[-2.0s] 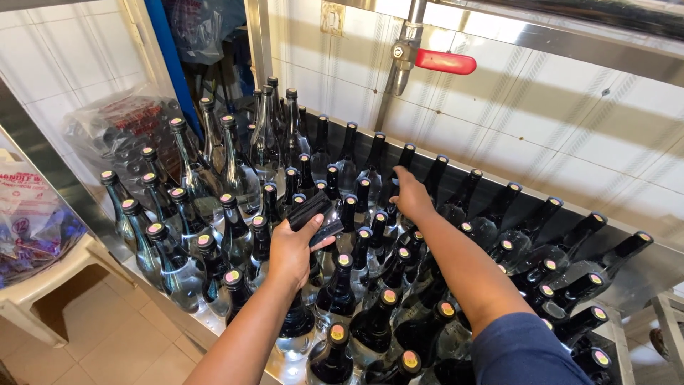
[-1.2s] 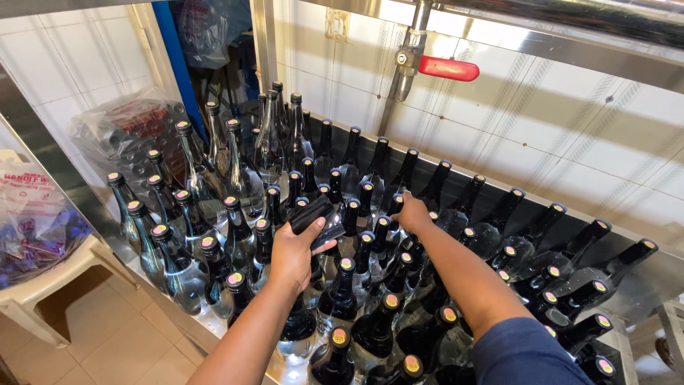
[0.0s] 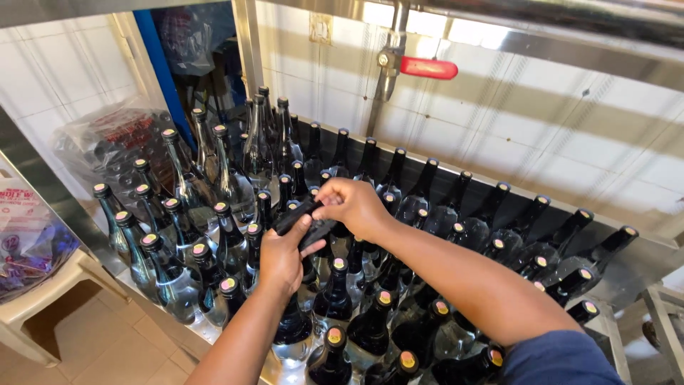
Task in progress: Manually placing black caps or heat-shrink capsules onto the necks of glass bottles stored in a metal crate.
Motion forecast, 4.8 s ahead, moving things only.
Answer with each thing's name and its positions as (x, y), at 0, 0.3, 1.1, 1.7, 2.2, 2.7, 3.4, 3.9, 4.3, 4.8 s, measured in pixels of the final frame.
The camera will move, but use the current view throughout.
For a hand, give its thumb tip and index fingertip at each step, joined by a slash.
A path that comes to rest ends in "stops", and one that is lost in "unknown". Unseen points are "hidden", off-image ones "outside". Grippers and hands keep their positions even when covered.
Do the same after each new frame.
stack of black shrink capsules: (302, 220) (307, 216) (313, 216) (310, 216) (309, 220) (309, 217) (308, 218) (332, 237) (330, 232) (326, 226)
black shrink capsule: hidden (326, 213) (332, 212) (412, 252) (392, 248) (387, 258) (388, 261) hidden hidden hidden
left hand: (310, 216)/(308, 212) (313, 218)/(311, 209) (312, 220)/(311, 210) (312, 219)/(310, 211) (309, 222)/(306, 212) (309, 223)/(305, 214) (313, 220)/(309, 212) (343, 241)/(341, 232) (337, 233)/(341, 228) (337, 235)/(335, 225)
right hand: (315, 216)/(318, 201) (327, 203)/(322, 198) (342, 210)/(331, 204) (421, 248)/(419, 245) (389, 264)/(386, 242) (386, 278)/(385, 253) (383, 265)/(380, 239) (355, 238)/(358, 230) (360, 229)/(352, 222) (358, 238)/(352, 235)

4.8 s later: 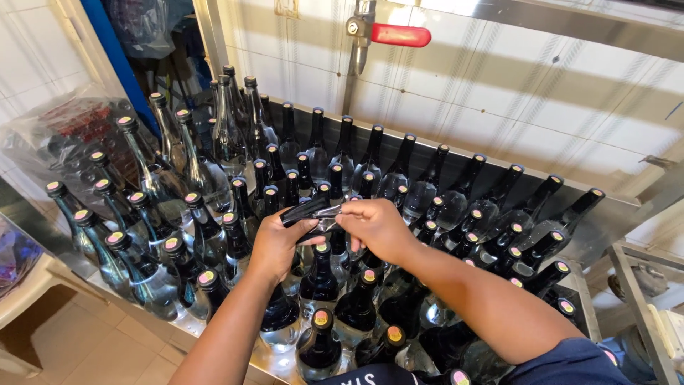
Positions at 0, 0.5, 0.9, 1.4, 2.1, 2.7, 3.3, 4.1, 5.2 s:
stack of black shrink capsules: (307, 212) (300, 208) (297, 207) (297, 208) (298, 208) (357, 315) (321, 373) (366, 303) (347, 263)
black shrink capsule: (328, 214) (408, 211) (394, 210) (384, 215) (387, 220) hidden hidden hidden hidden
black shrink capsule: hidden hidden hidden hidden hidden hidden outside (498, 287) (414, 262)
left hand: (319, 220)/(317, 210) (297, 216)/(295, 211) (297, 216)/(295, 207) (299, 214)/(297, 209) (299, 216)/(297, 211) (372, 346)/(386, 319) (317, 381)/(332, 378) (369, 305)/(364, 284) (344, 260)/(353, 253)
right hand: (340, 221)/(334, 219) (416, 210)/(413, 210) (390, 205)/(392, 196) (384, 229)/(386, 208) (386, 227)/(390, 217) (375, 341)/(399, 336) outside (516, 295)/(511, 278) (417, 267)/(409, 252)

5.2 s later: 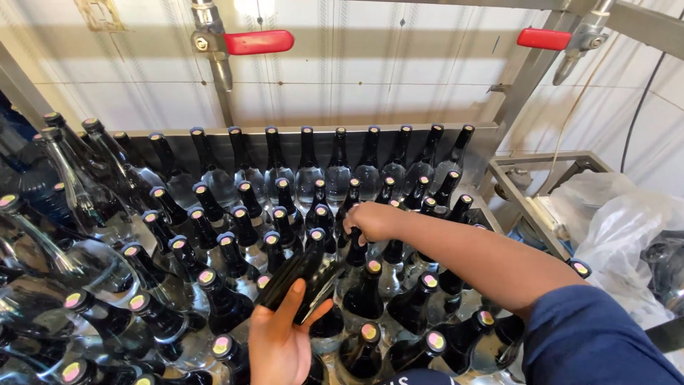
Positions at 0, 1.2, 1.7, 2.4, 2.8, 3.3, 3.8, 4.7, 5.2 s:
stack of black shrink capsules: (300, 282) (299, 269) (287, 262) (276, 256) (256, 257) (254, 269) (255, 274) (257, 274) (280, 271)
black shrink capsule: hidden hidden hidden (305, 247) (334, 173) (319, 178) (323, 170) (319, 192) (319, 192)
left hand: (297, 282)/(301, 268) (295, 270)/(296, 261) (282, 262)/(284, 252) (283, 263)/(289, 254) (258, 257)/(260, 257) (254, 265)/(254, 265) (256, 272)/(256, 267) (258, 273)/(256, 267) (286, 273)/(288, 262)
right hand: (361, 245)/(349, 234) (359, 250)/(348, 234) (325, 208)/(318, 209) (305, 235)/(311, 231) (354, 170)/(358, 167) (332, 172)/(327, 178) (336, 167)/(330, 169) (337, 159)/(309, 158) (311, 226)/(297, 233)

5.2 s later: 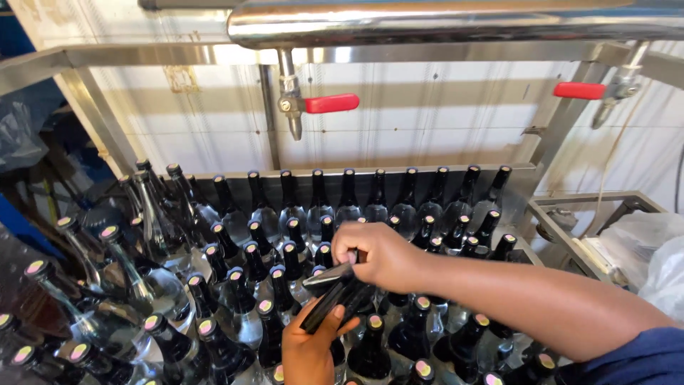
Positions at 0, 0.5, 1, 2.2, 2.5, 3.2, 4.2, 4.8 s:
stack of black shrink capsules: (331, 303) (333, 313) (301, 314) (294, 319) (296, 318) stops
black shrink capsule: (327, 278) (332, 292) (371, 216) (362, 215) (364, 218) (366, 218) (360, 234) (359, 228)
left hand: (338, 305)/(338, 295) (342, 316)/(341, 299) (305, 310)/(304, 310) (294, 318)/(289, 311) (296, 317)/(291, 310) stops
right hand: (365, 259)/(355, 264) (358, 285)/(346, 293) (378, 214)/(373, 208) (356, 203)/(372, 209) (362, 215)/(374, 210) (362, 206)/(374, 210) (360, 241)/(347, 215) (359, 235)/(352, 214)

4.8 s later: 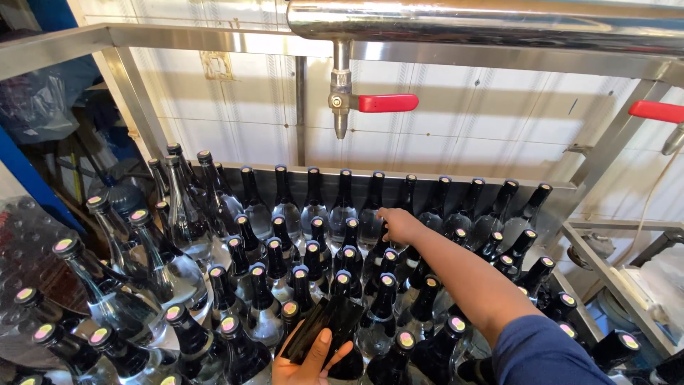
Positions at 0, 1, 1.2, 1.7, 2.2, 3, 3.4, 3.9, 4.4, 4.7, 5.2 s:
stack of black shrink capsules: (323, 328) outside outside outside outside (468, 323) (469, 325) (461, 332) (457, 329) (457, 327) (445, 310)
black shrink capsule: hidden hidden hidden outside (611, 371) (474, 283) (462, 293) (459, 300) (459, 299) (462, 298) hidden
left hand: (324, 330)/(314, 315) outside outside outside outside/(508, 382) (468, 330)/(462, 373) (471, 331)/(480, 348) (462, 339)/(455, 382) (459, 336)/(448, 382) (461, 333)/(468, 348) (451, 317)/(450, 310)
right hand: (383, 241)/(377, 219) outside outside outside (675, 374)/outside (476, 274)/(482, 282) (473, 295)/(453, 287) (467, 307)/(454, 295) (469, 308)/(449, 290) (469, 309)/(453, 291) (472, 291)/(471, 287)

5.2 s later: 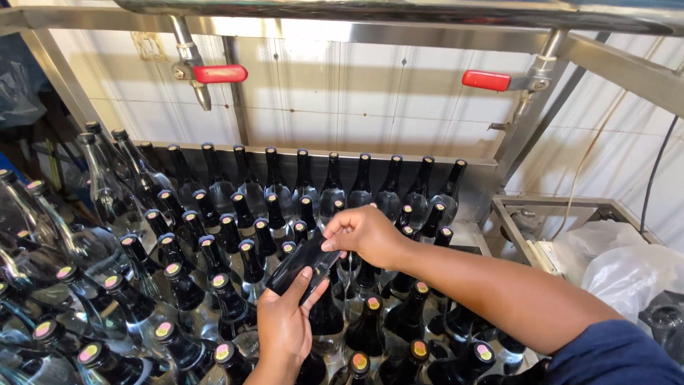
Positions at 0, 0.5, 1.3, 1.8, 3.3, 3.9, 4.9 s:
stack of black shrink capsules: (302, 264) (289, 270) (274, 277) (270, 282) (274, 277) (279, 274) (274, 292)
black shrink capsule: hidden (309, 253) (334, 223) (331, 232) hidden hidden hidden
black shrink capsule: hidden hidden hidden hidden (293, 271) (302, 251) (339, 210)
left hand: (306, 270)/(309, 264) (300, 275)/(302, 286) (275, 278)/(280, 274) (271, 284)/(257, 317) (280, 276)/(286, 266) (281, 276)/(288, 273) (278, 291)/(259, 330)
right hand: (322, 246)/(325, 243) (320, 248)/(323, 248) (348, 214)/(352, 213) (339, 232)/(327, 228) (288, 254)/(306, 253) (324, 237)/(308, 239) (346, 209)/(334, 205)

